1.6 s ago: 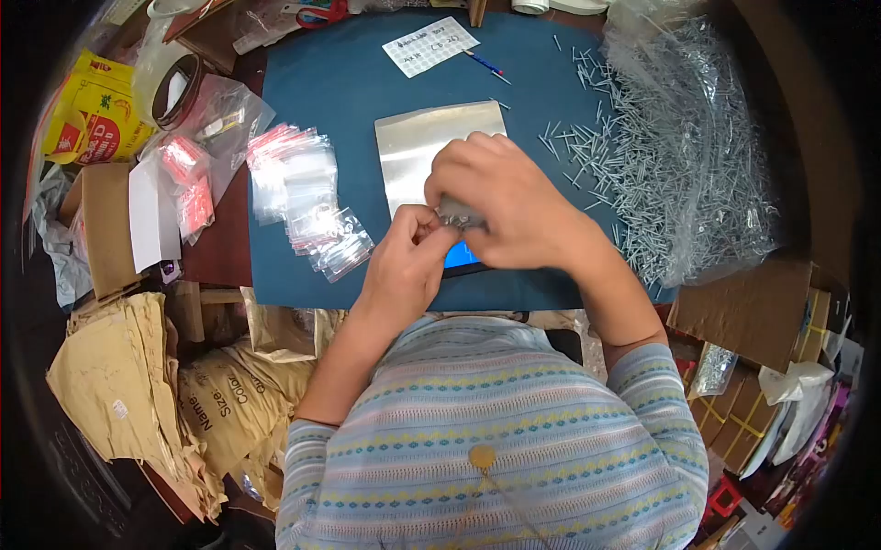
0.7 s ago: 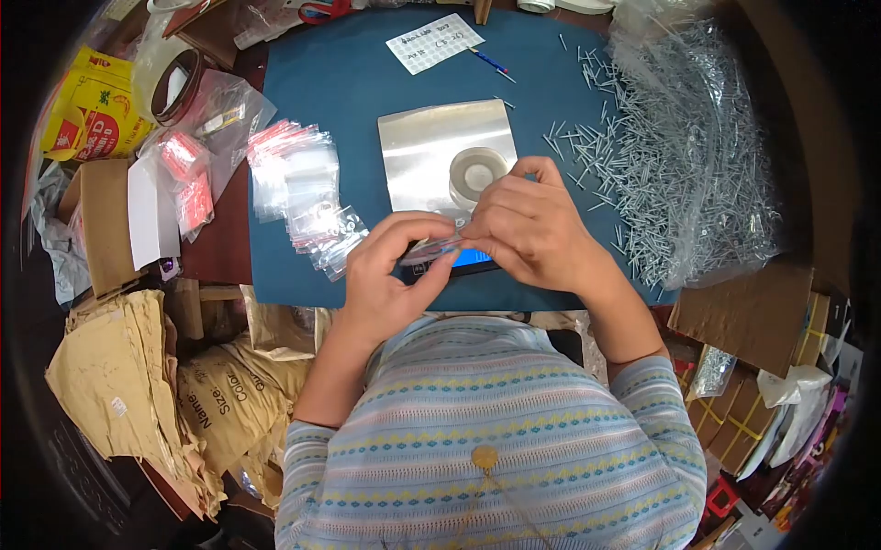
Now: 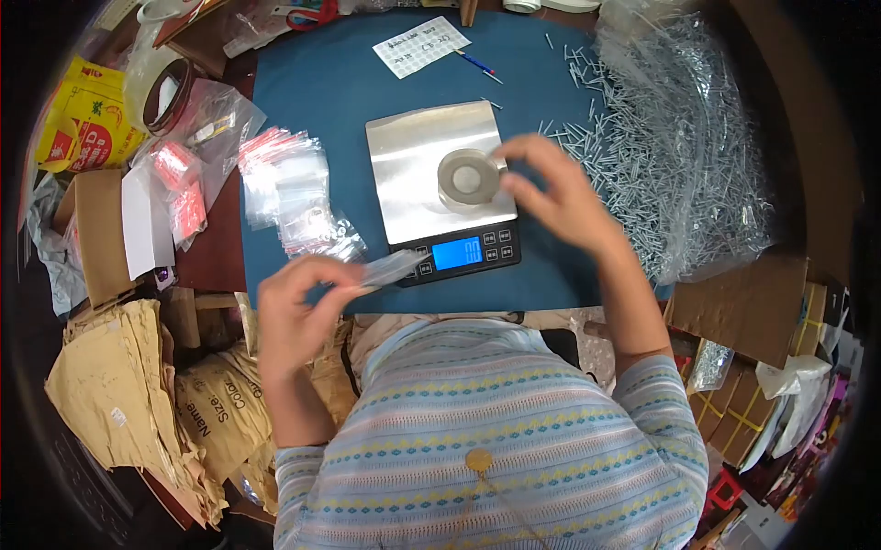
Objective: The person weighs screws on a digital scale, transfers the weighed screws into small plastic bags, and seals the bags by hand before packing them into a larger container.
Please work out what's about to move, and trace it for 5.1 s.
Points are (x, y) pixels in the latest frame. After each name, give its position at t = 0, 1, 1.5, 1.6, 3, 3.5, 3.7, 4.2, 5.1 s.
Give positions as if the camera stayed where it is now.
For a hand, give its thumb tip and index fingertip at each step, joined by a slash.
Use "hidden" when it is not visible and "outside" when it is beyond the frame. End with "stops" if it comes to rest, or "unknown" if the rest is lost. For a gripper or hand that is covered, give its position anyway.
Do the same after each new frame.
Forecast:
small clear zip bag: (341, 250) (341, 250) (341, 250) (341, 250) (341, 228) (345, 247) (347, 244) (361, 248) (413, 224)
bunch of silver screws: hidden (579, 157) (562, 140) (563, 144) (460, 177) stops
left hand: (356, 285)/(349, 281) (290, 298)/(282, 295) (311, 288)/(302, 280) (312, 289)/(304, 280) (340, 249)/(340, 234) (322, 247)/(324, 242) (318, 247)/(320, 239) (331, 253)/(336, 245) (395, 250)/(378, 262)
right hand: (503, 185)/(500, 156) (573, 179)/(590, 130) (549, 153)/(559, 119) (555, 154)/(558, 128) (558, 195)/(576, 194) (573, 172)/(578, 171) (546, 173)/(552, 166) (546, 164)/(558, 163) (471, 186)/(467, 151)

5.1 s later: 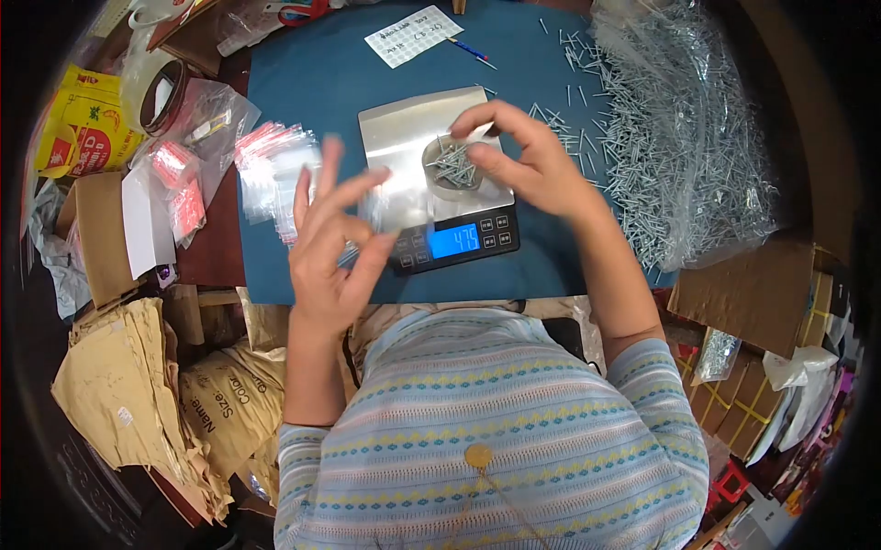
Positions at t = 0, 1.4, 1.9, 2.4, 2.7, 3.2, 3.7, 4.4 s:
small clear zip bag: (401, 209) (425, 216) (420, 246) (387, 239) (287, 331) hidden hidden hidden
small clear zip bag: hidden hidden hidden hidden (339, 250) (339, 250) (348, 222) (337, 213)
bunch of silver screws: (452, 164) (430, 222) (421, 250) (393, 241) (288, 332) hidden hidden hidden
left hand: (385, 237)/(368, 249) (395, 229)/(396, 221) (432, 247)/(433, 237) (352, 269)/(341, 269) (274, 332)/(268, 330) (290, 286)/(286, 275) (354, 267)/(351, 236) (337, 236)/(333, 223)
right hand: (461, 169)/(457, 135) (458, 214)/(455, 192) (443, 251)/(462, 233) (490, 129)/(489, 113) (543, 49)/(562, 28) (579, 90)/(587, 76) (555, 107)/(586, 96) (571, 126)/(570, 111)

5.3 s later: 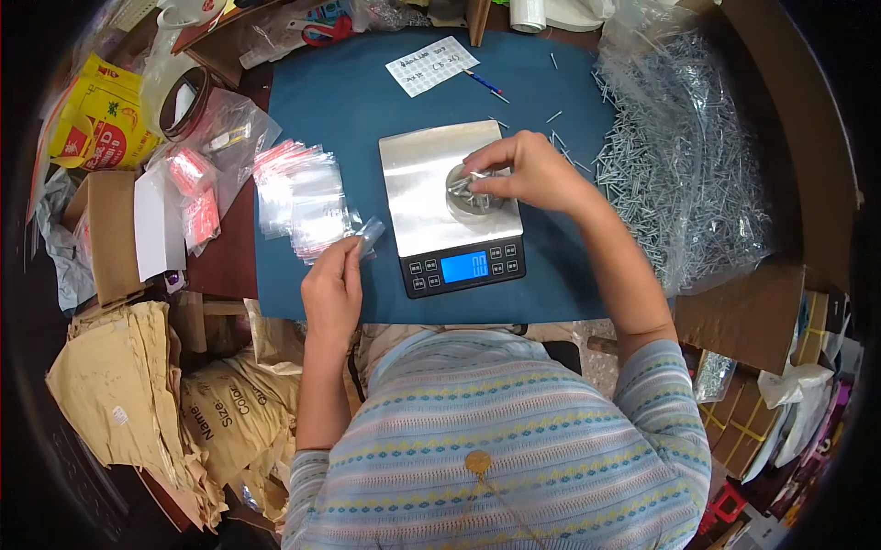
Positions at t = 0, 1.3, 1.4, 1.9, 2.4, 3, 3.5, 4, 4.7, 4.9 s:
small translucent plastic cup: (475, 188) (475, 188) (475, 188) (475, 188) (475, 188) (461, 213) (474, 196) stops
small clear zip bag: (362, 238) (384, 287) (402, 287) (463, 274) (437, 236) (450, 238) (428, 235) (442, 277) (404, 288) (304, 337)
bunch of silver screws: (474, 184) (474, 190) (474, 190) (474, 190) (474, 190) (457, 225) (436, 239) (444, 279) (409, 288) hidden
left hand: (353, 248)/(353, 237) (384, 266)/(374, 251) (404, 276)/(395, 247) (448, 265)/(437, 259) (428, 269)/(416, 268) (447, 247)/(453, 235) (415, 244)/(417, 241) (461, 281)/(458, 263) (383, 314)/(360, 314) (295, 340)/(282, 342)
right hand: (475, 189)/(467, 169) (546, 183)/(555, 178) (556, 160)/(562, 149) (468, 237)/(477, 244) (482, 207)/(489, 156) (473, 232)/(440, 204) (476, 227)/(480, 179) (484, 277)/(489, 271) (538, 166)/(543, 154) (604, 143)/(625, 140)

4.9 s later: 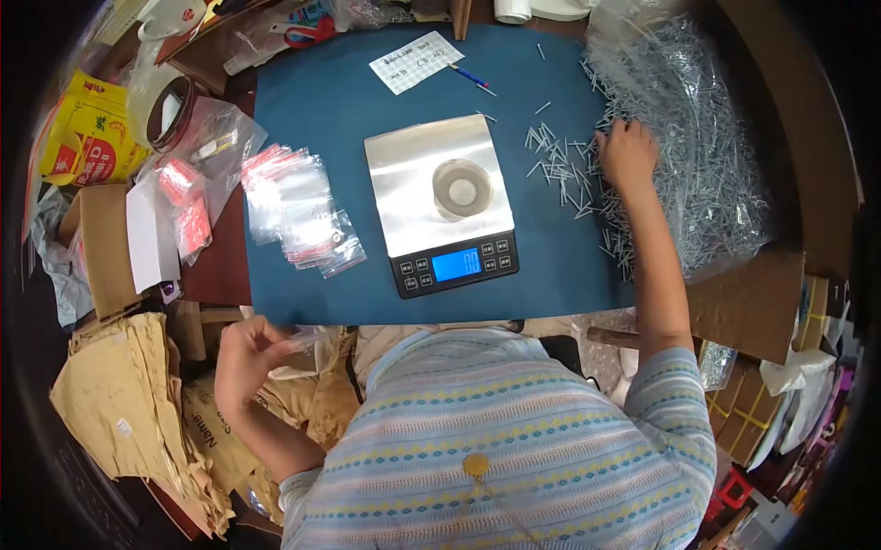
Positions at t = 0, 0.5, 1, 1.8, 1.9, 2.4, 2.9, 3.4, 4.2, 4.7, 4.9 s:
small clear zip bag: (340, 253) (340, 253) (340, 253) (349, 235) (350, 238) (349, 236) (355, 237) (354, 246) (468, 289) (420, 266) (428, 235)
bunch of silver screws: hidden hidden hidden (574, 132) (553, 132) (459, 192) (459, 192) (459, 192) (459, 192) (461, 186) (471, 185)
left hand: (290, 345)/(277, 348) (317, 302)/(305, 295) (316, 279)/(305, 268) (366, 273)/(360, 249) (367, 280)/(363, 255) (366, 279)/(364, 258) (358, 279)/(361, 253) (334, 255)/(338, 241) (456, 300)/(435, 301) (414, 275)/(409, 272) (419, 251)/(422, 242)
right hand: (595, 133)/(616, 129) (594, 141)/(618, 138) (560, 152)/(590, 138) (563, 145)/(560, 128) (542, 148)/(535, 130) (488, 166)/(486, 160) (552, 153)/(536, 134) (490, 159)/(474, 144) (459, 268)/(462, 262) (460, 220)/(469, 159) (468, 223)/(460, 160)

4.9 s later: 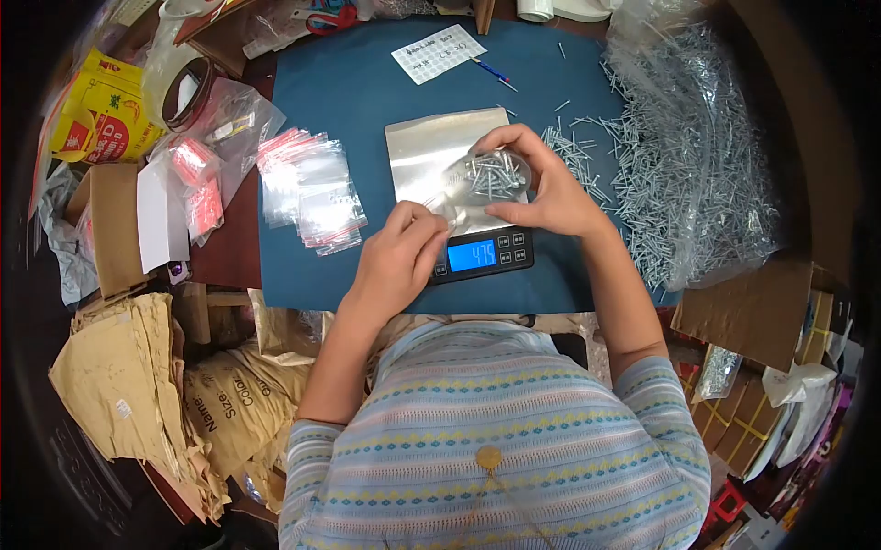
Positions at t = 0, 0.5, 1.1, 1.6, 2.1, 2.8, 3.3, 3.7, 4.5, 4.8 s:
small translucent plastic cup: (493, 176) (491, 158) (472, 175) stops
small clear zip bag: (446, 224) (449, 207) (446, 266) (475, 263) (315, 327) hidden hidden hidden hidden hidden
small clear zip bag: hidden hidden hidden hidden (336, 216) (336, 216) (336, 216) (340, 210) (358, 219) (363, 221)
bunch of silver screws: (493, 175) (449, 207) (443, 270) (478, 267) (314, 329) hidden hidden hidden hidden hidden
bunch of silver screws: hidden hidden hidden hidden (579, 162) (595, 152) (467, 175) stops
left hand: (438, 239)/(440, 230) (439, 231)/(445, 221) (461, 262)/(458, 243) (440, 259)/(436, 255) (298, 337)/(292, 332) (313, 296)/(307, 288) (354, 267)/(350, 253) (341, 237)/(343, 224) (346, 233)/(349, 225) (347, 234)/(350, 226)
right hand: (489, 213)/(483, 150) (498, 196)/(494, 130) (479, 256)/(483, 251) (489, 268)/(514, 253) (589, 203)/(570, 131) (589, 171)/(579, 155) (487, 178)/(459, 159) (596, 120)/(578, 113) (456, 170)/(465, 158) (472, 158)/(477, 160)

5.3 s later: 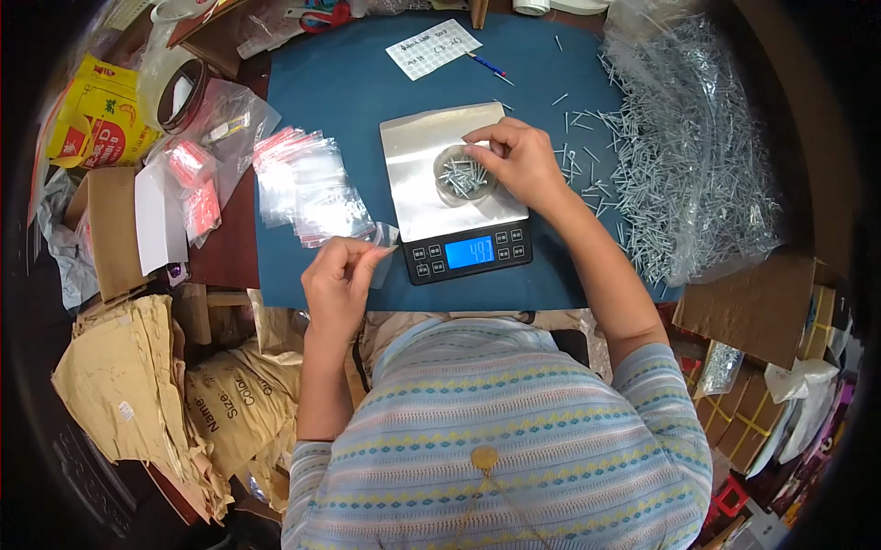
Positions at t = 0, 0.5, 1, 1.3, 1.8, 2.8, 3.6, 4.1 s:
small translucent plastic cup: (465, 173) (465, 173) (465, 173) (465, 173) (473, 180) (480, 153) hidden hidden
small clear zip bag: (377, 247) (450, 277) (482, 275) (416, 212) (443, 219) (434, 213) (320, 333) (307, 350)
bunch of silver screws: (464, 176) (464, 176) (464, 176) (464, 176) (470, 180) (434, 214) hidden hidden
left hand: (373, 250)/(365, 251) (443, 261)/(435, 256) (453, 258)/(425, 275) (417, 242)/(403, 245) (433, 241)/(434, 234) (431, 224)/(429, 219) (326, 349)/(314, 340) (329, 363)/(318, 355)
right hand: (466, 152)/(471, 141) (451, 179)/(454, 219) (480, 217)/(491, 233) (557, 156)/(568, 137) (469, 219)/(456, 155) (488, 193)/(494, 129) (321, 335)/(327, 321) (306, 371)/(322, 349)

